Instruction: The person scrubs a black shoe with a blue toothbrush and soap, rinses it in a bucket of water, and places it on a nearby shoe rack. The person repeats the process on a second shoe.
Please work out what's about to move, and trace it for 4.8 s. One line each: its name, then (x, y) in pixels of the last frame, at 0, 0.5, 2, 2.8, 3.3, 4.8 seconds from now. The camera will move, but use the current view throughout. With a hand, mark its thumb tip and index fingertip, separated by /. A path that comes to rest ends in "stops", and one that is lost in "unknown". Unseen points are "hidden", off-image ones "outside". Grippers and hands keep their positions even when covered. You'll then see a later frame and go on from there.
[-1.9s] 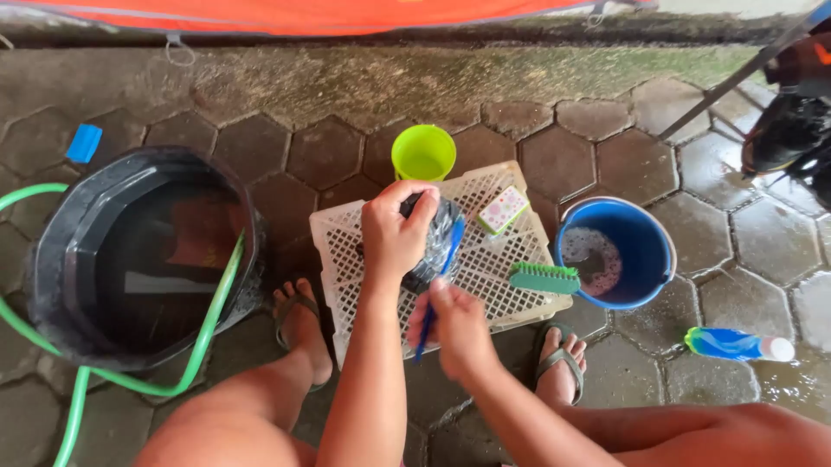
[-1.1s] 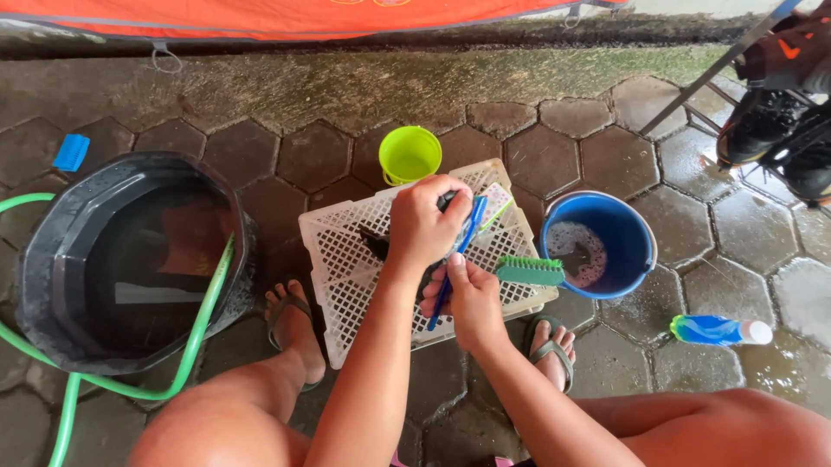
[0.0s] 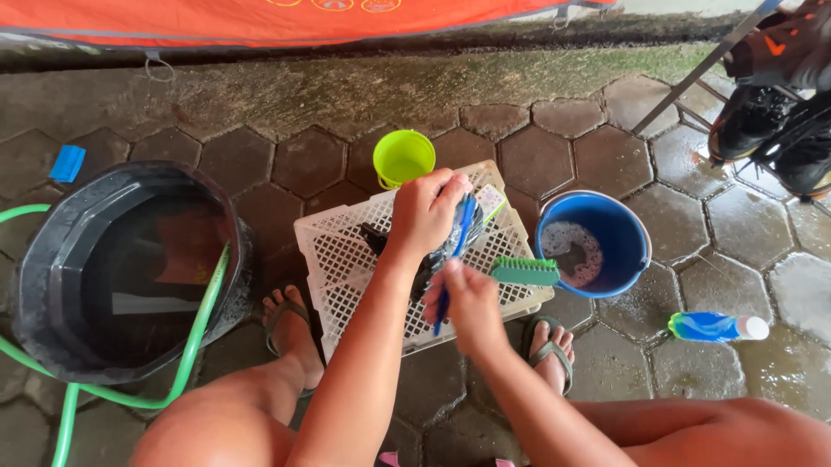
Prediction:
black hiking shoe: (441, 244) (431, 243) (398, 238) (384, 243) (379, 244) (374, 247)
blue toothbrush: (454, 259) (455, 249) (429, 281) (398, 293) (420, 297) (420, 299)
left hand: (466, 176)/(465, 195) (448, 169)/(456, 190) (374, 167)/(390, 177) (329, 187)/(344, 186) (322, 187)/(337, 185) (320, 192)/(334, 192)
right hand: (453, 261)/(435, 285) (454, 255)/(438, 279) (436, 298)/(437, 311) (395, 297)/(382, 328) (418, 299)/(410, 325) (416, 298)/(408, 330)

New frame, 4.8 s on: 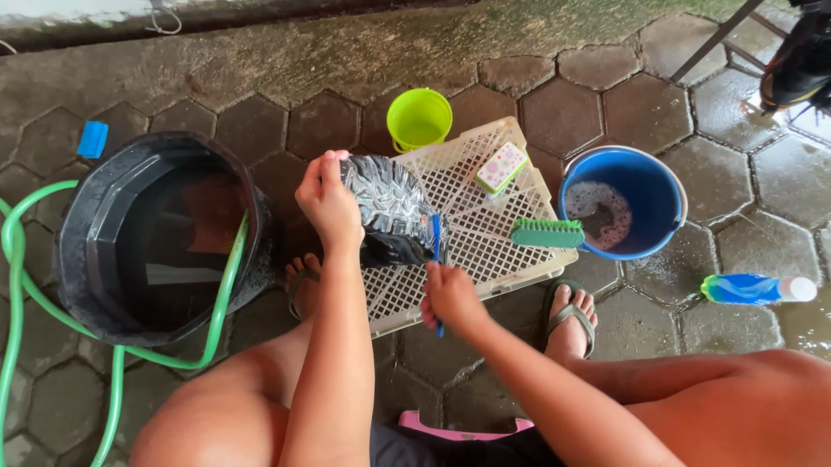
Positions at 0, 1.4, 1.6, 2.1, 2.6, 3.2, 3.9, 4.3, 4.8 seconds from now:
blue toothbrush: (436, 263) (452, 247) (432, 245) (436, 245) (462, 248) (446, 243) (442, 274) (440, 269) (453, 261)
left hand: (329, 154)/(343, 155) (316, 158)/(326, 160) (310, 162)/(319, 164) (309, 164)/(317, 166) (320, 160)/(329, 163) (318, 162)/(328, 165) (314, 167)/(322, 167) (323, 164)/(331, 165) (323, 165)/(330, 166)
right hand: (432, 263)/(425, 294) (464, 250)/(465, 265) (447, 250)/(451, 266) (447, 250)/(451, 270) (476, 249)/(485, 263) (461, 252)/(466, 270) (441, 271)/(429, 303) (436, 268)/(427, 299) (452, 254)/(445, 286)

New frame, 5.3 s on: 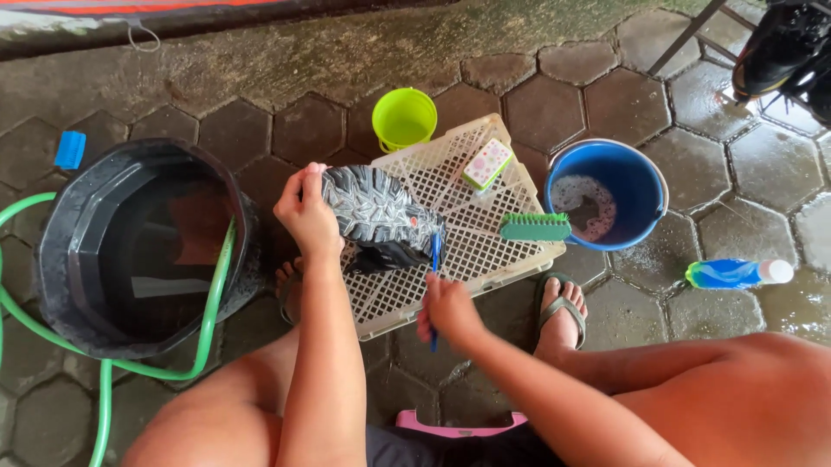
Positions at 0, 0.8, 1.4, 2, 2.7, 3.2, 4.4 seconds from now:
black hiking shoe: (379, 217) (382, 216) (379, 216) (383, 216) (362, 223) (106, 248) (164, 201)
blue toothbrush: (435, 276) (432, 293) (450, 273) (456, 254) (468, 215) (475, 229) (475, 229)
left hand: (313, 165)/(320, 166) (315, 167)/(322, 167) (307, 170)/(316, 170) (313, 165)/(320, 167) (302, 175)/(289, 174) (76, 196)/(52, 187) (183, 185)/(158, 151)
right hand: (430, 273)/(423, 308) (426, 292)/(419, 324) (454, 286)/(443, 312) (453, 247)/(448, 279) (463, 252)/(477, 230) (438, 246)/(436, 229) (378, 222)/(379, 209)

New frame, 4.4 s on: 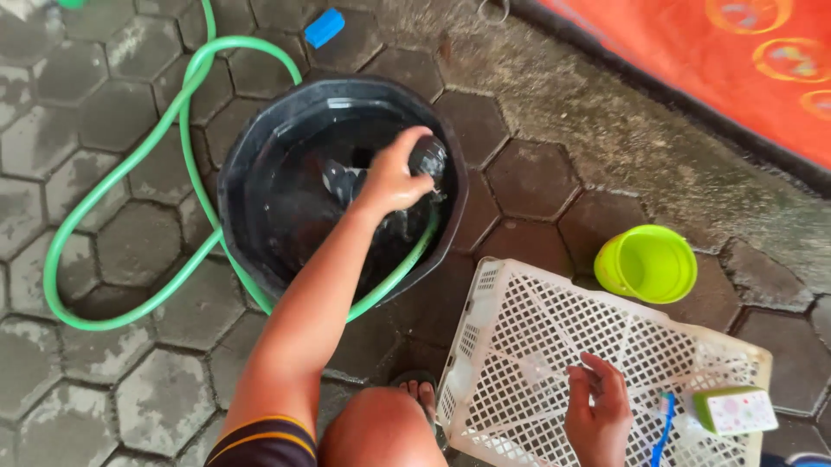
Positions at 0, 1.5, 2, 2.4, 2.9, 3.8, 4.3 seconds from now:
black hiking shoe: (396, 179) (690, 426) (696, 404) (718, 383) (702, 391) (774, 391) outside
left hand: (425, 180)/(430, 132) outside/(683, 344) outside/(694, 338) outside/(679, 356) outside/(655, 396) outside/(725, 379) outside
right hand: (576, 371)/(585, 358) (766, 435)/(671, 374) (705, 389)/(639, 375) (752, 410)/(673, 378) (663, 386)/(631, 388) (793, 412)/(769, 411) outside

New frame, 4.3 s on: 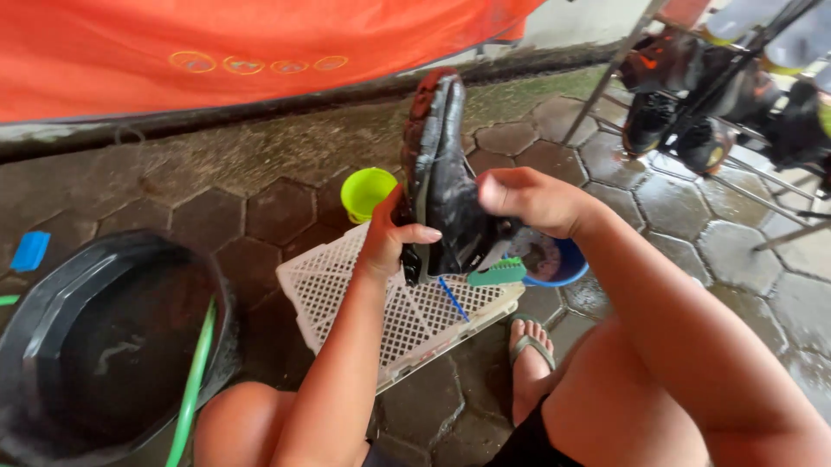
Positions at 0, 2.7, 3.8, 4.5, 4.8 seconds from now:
black hiking shoe: (448, 182) (720, 242) stops
grey hiking boot with black sole: hidden outside (217, 242) (187, 313) (171, 312)
left hand: (441, 237)/(426, 194) (354, 270)/(351, 249) (223, 277)/(169, 254) (145, 326)/(155, 348) (168, 324)/(139, 350)
right hand: (470, 186)/(464, 196) outside (275, 291)/(289, 288) (353, 278)/(352, 266) (366, 282)/(363, 272)

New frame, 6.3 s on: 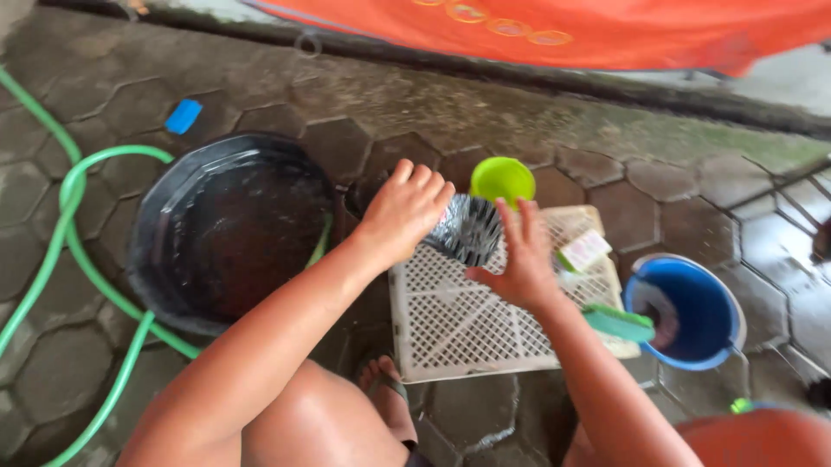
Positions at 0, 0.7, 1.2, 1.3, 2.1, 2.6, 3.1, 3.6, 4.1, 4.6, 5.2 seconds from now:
blue toothbrush: (549, 278) (546, 275) (597, 287) (651, 268) (565, 234) (464, 273) (485, 281) (502, 289) (510, 289) (481, 280) (483, 296)
grey hiking boot with black sole: (448, 223) (509, 260) (516, 249) (523, 246) (500, 260) (496, 255) (493, 254) (507, 261) (510, 264) (508, 266) (502, 262)
left hand: (403, 226)/(449, 187) (495, 280)/(478, 196) (492, 264)/(500, 191) (500, 271)/(516, 193) (471, 208)/(481, 213) (462, 214)/(472, 216) (464, 211)/(471, 209) (491, 217)/(499, 226) (495, 219)/(501, 227) (490, 221)/(499, 231) (476, 213)/(486, 220)
right hand: (464, 275)/(502, 200) (543, 312)/(557, 267) (609, 295)/(590, 279) (677, 298)/(661, 278) (598, 256)/(582, 261) (475, 294)/(467, 296) (498, 301)/(492, 301) (514, 302)/(516, 308) (522, 305)/(523, 314) (495, 299)/(500, 305) (492, 319)/(493, 329)

